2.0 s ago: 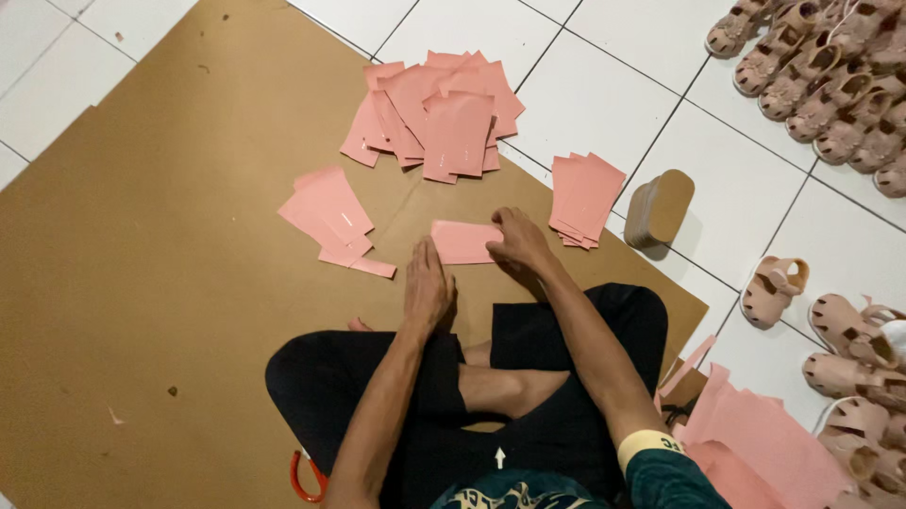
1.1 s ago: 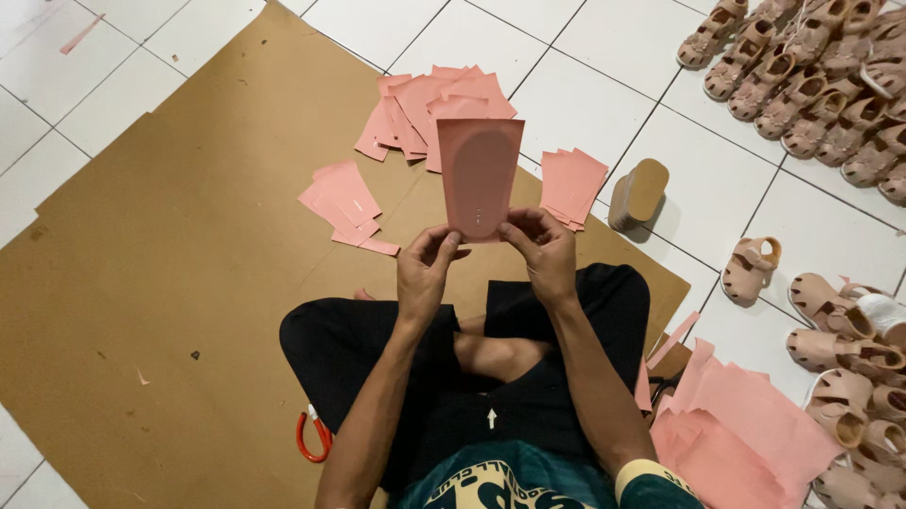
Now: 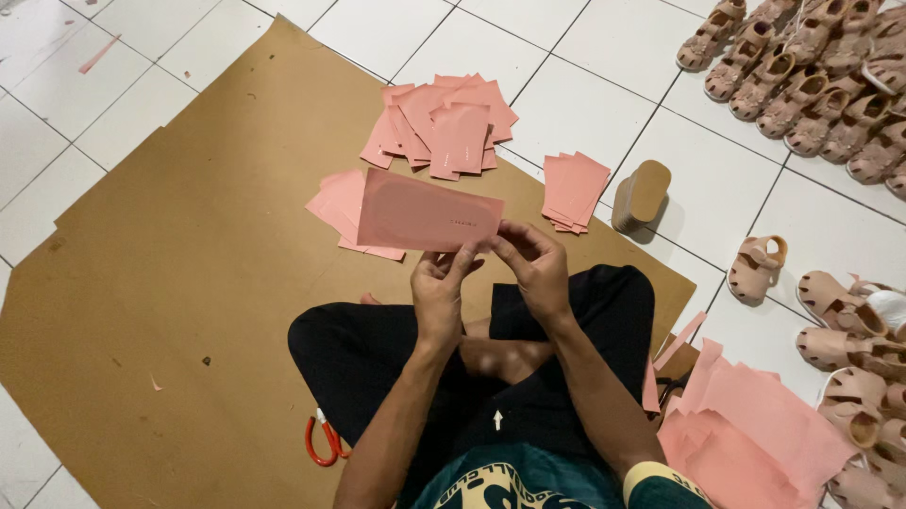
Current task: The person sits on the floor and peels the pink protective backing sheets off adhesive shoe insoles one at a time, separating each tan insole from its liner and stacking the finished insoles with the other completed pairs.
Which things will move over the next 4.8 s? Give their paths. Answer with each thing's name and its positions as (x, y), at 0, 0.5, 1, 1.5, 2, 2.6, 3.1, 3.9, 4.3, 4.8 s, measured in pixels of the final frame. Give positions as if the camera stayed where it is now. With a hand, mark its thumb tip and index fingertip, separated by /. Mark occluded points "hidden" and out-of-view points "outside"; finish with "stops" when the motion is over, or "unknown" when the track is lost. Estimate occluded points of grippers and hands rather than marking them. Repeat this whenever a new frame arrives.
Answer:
pink backing sheet: (428, 215) (456, 244) (478, 270) (491, 280) (476, 230) (518, 232) (522, 225) (645, 243) (617, 210) (619, 218)
pink child's sandal: (756, 267) (756, 267) (756, 267) (756, 267) (756, 267) (756, 267) (756, 267) (756, 267) (726, 266) (659, 266)
left hand: (469, 246)/(471, 233) (415, 276)/(428, 278) (462, 256)/(460, 249) (449, 254)/(465, 256) (434, 253)/(434, 248) (460, 277)/(464, 265) (463, 280)/(471, 278) (606, 279)/(608, 283) (579, 239)/(575, 246) (574, 269)/(578, 263)
right hand: (495, 242)/(492, 228) (522, 222)/(516, 214) (515, 220)/(509, 207) (509, 245)/(502, 246) (523, 246)/(495, 240) (514, 256)/(509, 255) (521, 254)/(518, 248) (711, 281)/(739, 294) (737, 282)/(755, 256) (693, 270)/(678, 216)

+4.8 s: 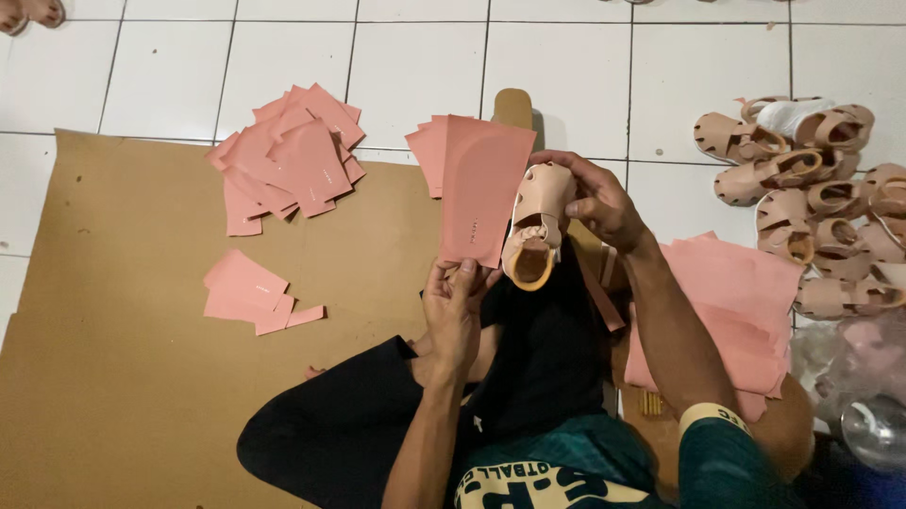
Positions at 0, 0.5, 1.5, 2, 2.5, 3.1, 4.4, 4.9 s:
pink backing sheet: (483, 189) (442, 192) (436, 204) (425, 292) (400, 265) (425, 261) (388, 266) (389, 278)
tan insole: hidden hidden hidden hidden (405, 254) (430, 260) (395, 265) (413, 292)
pink child's sandal: (538, 223) (510, 215) (607, 194) (630, 246) stops
left hand: (466, 263)/(469, 252) (446, 274)/(448, 262) (419, 285)/(425, 278) (376, 280)/(376, 257) (365, 315)/(379, 288) (371, 319)/(387, 304) (364, 325)/(367, 312) (404, 318)/(408, 309)
right hand: (570, 212)/(535, 159) (544, 199)/(501, 137) (634, 171)/(622, 155) (423, 270)/(424, 247) (423, 300)/(407, 297) (423, 283)/(422, 278) (423, 277)/(426, 258) (415, 309)/(420, 300)

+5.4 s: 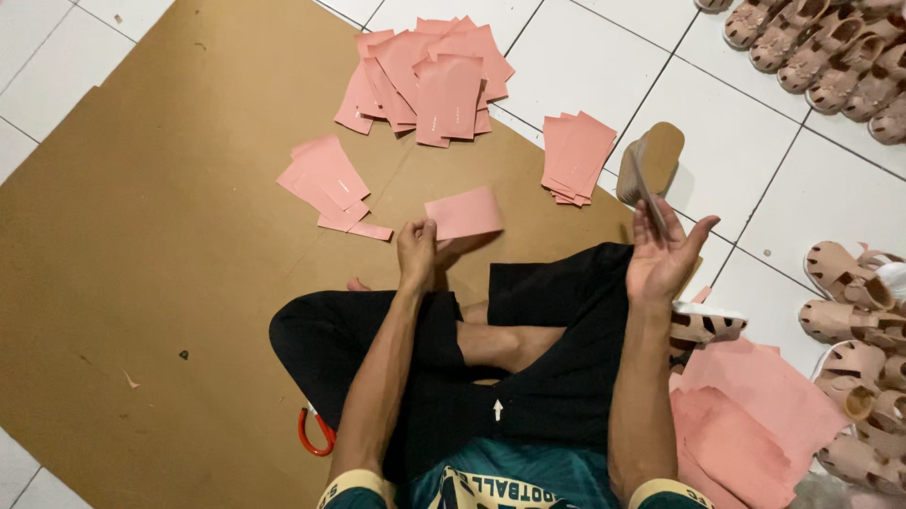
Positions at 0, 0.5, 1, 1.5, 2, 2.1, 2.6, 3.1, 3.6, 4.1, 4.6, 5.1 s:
pink backing sheet: (464, 213) (452, 208) (451, 217) (454, 211) (455, 220) (460, 217) (455, 229) (466, 216) stops
tan insole: (648, 195) (496, 210) (494, 198) (494, 198) (497, 196) (505, 195) (477, 208) (469, 215) stops
left hand: (430, 217)/(434, 217) (463, 237)/(461, 209) (481, 274)/(471, 269) (478, 246)/(462, 227) (431, 244)/(414, 221) (431, 242)/(423, 220) (433, 267)/(438, 239) (434, 267)/(437, 237) (435, 267)/(437, 239) (435, 270)/(434, 239) (435, 268)/(434, 242) (437, 274)/(441, 233)
right hand: (706, 226)/(659, 207) (500, 193)/(490, 192) (500, 194)/(495, 189) (499, 194)/(494, 192) (502, 195)/(504, 187) (508, 195)/(508, 188) (485, 213)/(492, 208) (476, 219)/(483, 209) (475, 220)/(482, 210) (475, 220)/(484, 210) (475, 221)/(487, 213) (481, 211)/(492, 201)

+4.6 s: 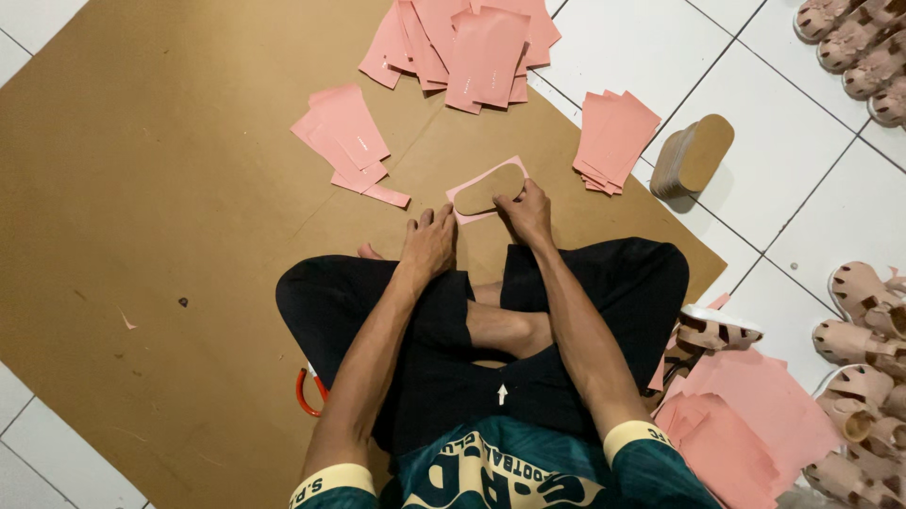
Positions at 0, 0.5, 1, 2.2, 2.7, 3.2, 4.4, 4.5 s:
pink backing sheet: (487, 189) (485, 189) (487, 190) (506, 133) (559, 57) (547, 39) (502, 229) (506, 234)
left hand: (448, 241)/(450, 213) (450, 247)/(459, 205) (448, 247)/(458, 207) (470, 174)/(484, 169) (480, 168)/(489, 143) (491, 182)/(507, 165) (501, 229)/(495, 169) (508, 233)/(509, 186)
right hand: (497, 197)/(509, 190) (505, 187)/(516, 177) (513, 187)/(531, 185) (535, 185)/(532, 174) (577, 145)/(570, 127) (558, 166)/(559, 142) (560, 186)/(554, 156) (552, 188)/(550, 160)

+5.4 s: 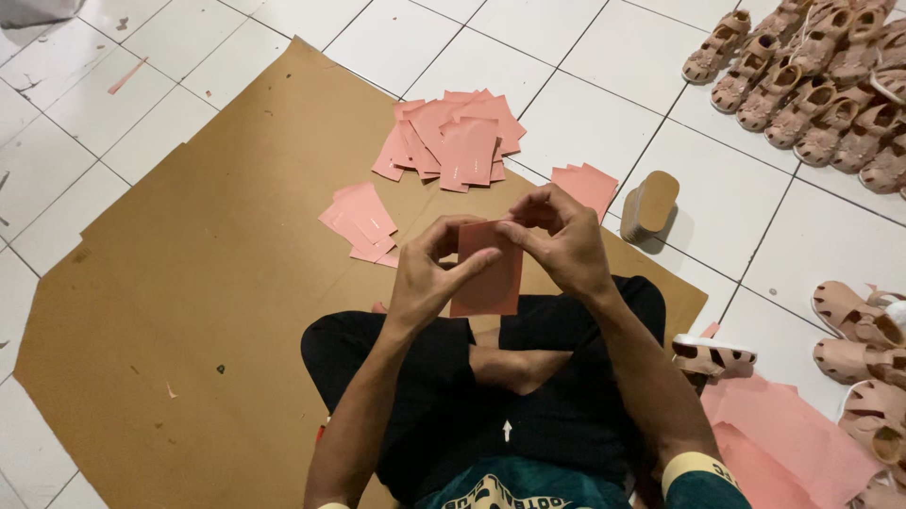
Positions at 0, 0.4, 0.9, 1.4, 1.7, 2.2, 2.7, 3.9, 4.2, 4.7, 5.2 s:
pink backing sheet: (487, 269) (499, 202) (520, 171) (504, 169) (499, 176) (491, 225) (493, 232) (476, 225) stops
left hand: (488, 254)/(484, 233) (438, 222)/(445, 222) (474, 238)/(486, 234) (491, 249)/(494, 234) (476, 241)/(485, 238) (470, 286)/(448, 260) (489, 314)/(491, 276) (478, 262)/(463, 241) (469, 280)/(464, 248) (474, 279)/(461, 252) (481, 273)/(469, 240)
right hand: (503, 229)/(512, 212) (516, 223)/(507, 214) (534, 184)/(530, 184) (527, 172)/(527, 163) (530, 164)/(525, 155) (516, 212)/(533, 212) (460, 290)/(471, 251) (511, 236)/(525, 220) (442, 281)/(453, 241) (456, 243)/(477, 205) (455, 277)/(466, 238)

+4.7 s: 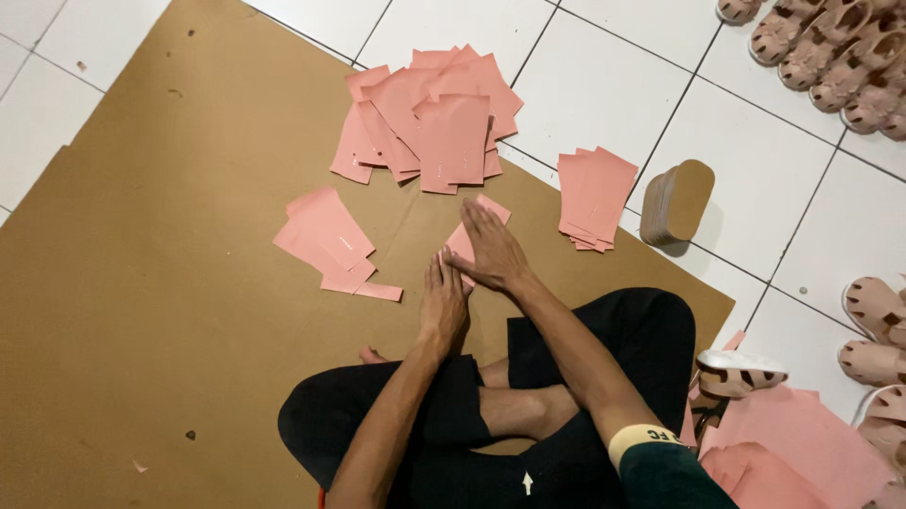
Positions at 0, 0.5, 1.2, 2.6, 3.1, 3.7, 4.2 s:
pink backing sheet: (474, 235) (472, 229) (475, 243) (490, 259) (583, 116) (467, 143) (467, 143)
tan insole: (688, 199) (688, 199) (688, 199) (688, 199) (688, 199) (689, 193) (730, 211)
left hand: (468, 284)/(451, 254) (477, 280)/(461, 244) (477, 279)/(455, 250) (469, 315)/(470, 302) (405, 339)/(405, 321) (405, 348)/(401, 336) (543, 277)/(535, 258)
right hand: (447, 257)/(468, 203) (451, 300)/(458, 247) (468, 228)/(453, 197) (521, 303)/(513, 284) (588, 192)/(586, 176) (660, 196)/(702, 183) (690, 215)/(719, 205)

